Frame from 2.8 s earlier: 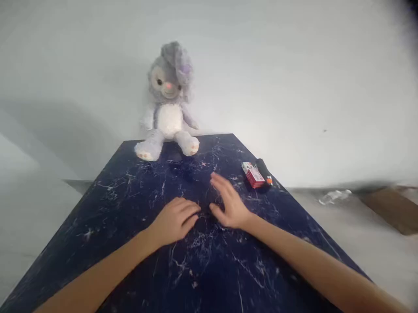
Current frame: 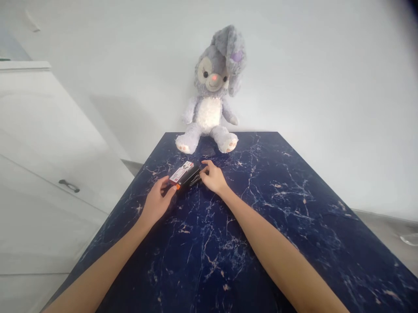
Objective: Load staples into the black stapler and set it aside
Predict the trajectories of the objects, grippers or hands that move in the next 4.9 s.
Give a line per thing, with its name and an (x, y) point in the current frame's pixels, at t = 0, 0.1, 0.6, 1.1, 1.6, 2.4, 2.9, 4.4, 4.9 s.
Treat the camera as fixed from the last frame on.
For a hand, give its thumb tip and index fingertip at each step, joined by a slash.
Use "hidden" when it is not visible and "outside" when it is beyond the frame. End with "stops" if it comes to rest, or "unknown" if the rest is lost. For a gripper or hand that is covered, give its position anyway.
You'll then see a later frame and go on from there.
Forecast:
black stapler with orange button: (189, 178) (190, 176) (190, 180) (189, 183) (187, 182) (186, 186) (186, 196) stops
white and red staple box: (178, 175) (179, 173) (179, 174) (175, 177) (175, 179) (176, 178) (173, 176) (180, 183) (176, 180)
right hand: (204, 173)/(201, 162) (208, 169)/(206, 159) (210, 169)/(203, 170) (208, 173)/(202, 168) (206, 174)/(204, 168) (208, 173)/(203, 173) (212, 166)/(211, 166) (201, 173)/(199, 178) (205, 167)/(203, 162)

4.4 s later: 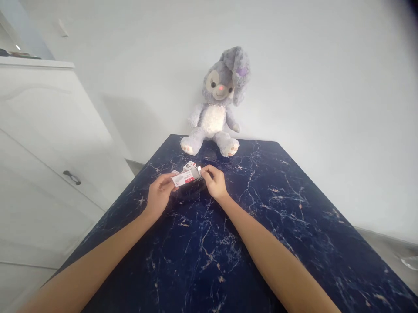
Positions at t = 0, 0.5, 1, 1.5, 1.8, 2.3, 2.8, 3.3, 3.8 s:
black stapler with orange button: (193, 184) (193, 184) (193, 184) (193, 184) (193, 184) (192, 179) (192, 176) (193, 177) (190, 180)
left hand: (177, 180)/(177, 175) (174, 180)/(173, 175) (174, 178)/(174, 173) (175, 178)/(174, 172) (175, 177)/(175, 172) (186, 187)/(180, 171) (179, 187)/(176, 177) (181, 188)/(183, 182) (181, 190)/(182, 176)
right hand: (204, 170)/(202, 175) (208, 166)/(206, 161) (195, 175)/(190, 172) (200, 170)/(201, 162) (202, 170)/(200, 166) (197, 174)/(192, 169) (205, 174)/(204, 162) (208, 179)/(208, 164) (205, 180)/(203, 166)

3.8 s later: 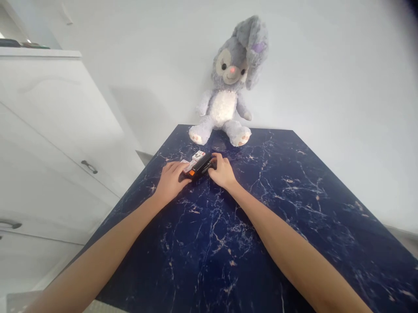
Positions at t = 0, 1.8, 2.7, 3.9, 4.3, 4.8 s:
black stapler with orange button: (201, 168) (186, 169) (199, 168) (198, 165) (197, 168) (197, 169)
white and red staple box: (190, 165) (190, 165) (190, 165) (184, 165) (179, 169) (179, 170)
left hand: (190, 179)/(191, 165) (170, 167)/(173, 163) (187, 177)/(186, 179) (176, 173)/(179, 169) (178, 174)/(178, 171) (180, 177)/(179, 169)
right hand: (214, 169)/(212, 155) (199, 180)/(181, 171) (206, 176)/(204, 177) (210, 167)/(205, 159) (209, 168)/(206, 162) (206, 170)/(207, 168)

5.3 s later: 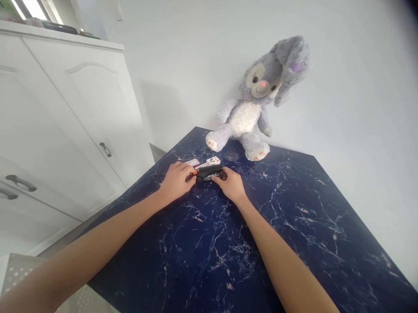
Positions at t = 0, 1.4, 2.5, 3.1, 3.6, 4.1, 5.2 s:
black stapler with orange button: (209, 172) (205, 168) (208, 167) (213, 179) (239, 208) stops
white box with stapler picture: (214, 161) (214, 161) (229, 170) (232, 187) (279, 241) (287, 241) hidden
red-bordered staple box: hidden hidden (202, 183) (206, 196) (219, 225) stops
small red and white staple box: (192, 163) (183, 156) hidden hidden (234, 198) stops
left hand: (194, 177)/(194, 176) (185, 165)/(185, 158) (203, 189)/(198, 188) (212, 189)/(217, 182) (224, 200)/(226, 193) (220, 203)/(221, 188) (217, 209)/(214, 203)
right hand: (214, 177)/(219, 177) (222, 167)/(215, 155) (230, 174)/(231, 172) (231, 192)/(230, 185) (266, 241)/(267, 232) (268, 236)/(266, 223) (263, 238)/(257, 233)

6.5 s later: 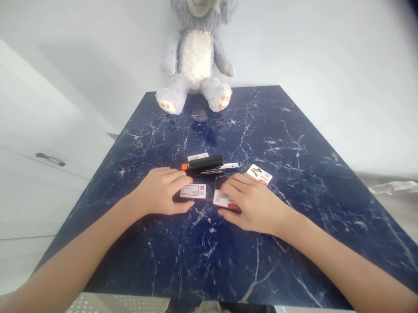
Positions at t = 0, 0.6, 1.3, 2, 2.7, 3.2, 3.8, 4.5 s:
white and red staple box: (225, 201) (217, 206) (208, 187) (202, 181) stops
red-bordered staple box: (193, 191) (194, 204) (188, 199) stops
left hand: (192, 201)/(190, 190) (205, 204)/(212, 195) (192, 186)/(195, 179) (188, 177)/(191, 169) (189, 177)/(191, 170) (191, 178)/(192, 174) stops
right hand: (221, 209)/(223, 199) (218, 215)/(211, 200) (226, 197)/(220, 178) (232, 193)/(224, 178) (229, 188)/(224, 187) (228, 190)/(220, 184) (240, 177)/(232, 176) (242, 172)/(241, 170)

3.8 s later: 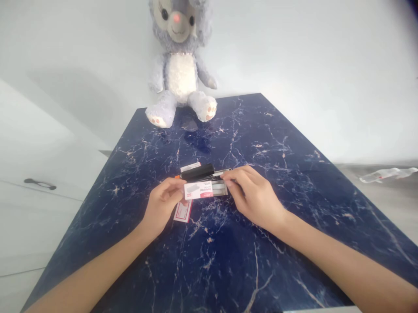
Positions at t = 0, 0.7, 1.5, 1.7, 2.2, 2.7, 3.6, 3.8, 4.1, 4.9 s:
white and red staple box: (199, 190) (197, 189) (203, 191) (204, 193) (210, 203) (212, 233) stops
left hand: (186, 191)/(185, 186) (185, 191)/(183, 187) (190, 194)/(189, 192) (192, 198)/(192, 193) (192, 206)/(200, 199) (192, 203)/(198, 199) (171, 180)/(172, 164) (173, 181)/(174, 166) (181, 186)/(182, 170) (183, 188)/(182, 173)
right hand: (231, 185)/(223, 184) (232, 180)/(231, 177) (227, 176)/(222, 175) (228, 177)/(222, 175) (228, 183)/(224, 177) (239, 168)/(229, 167) (226, 174)/(220, 172) (226, 173)/(220, 173) (232, 172)/(228, 164) (227, 184)/(220, 163)

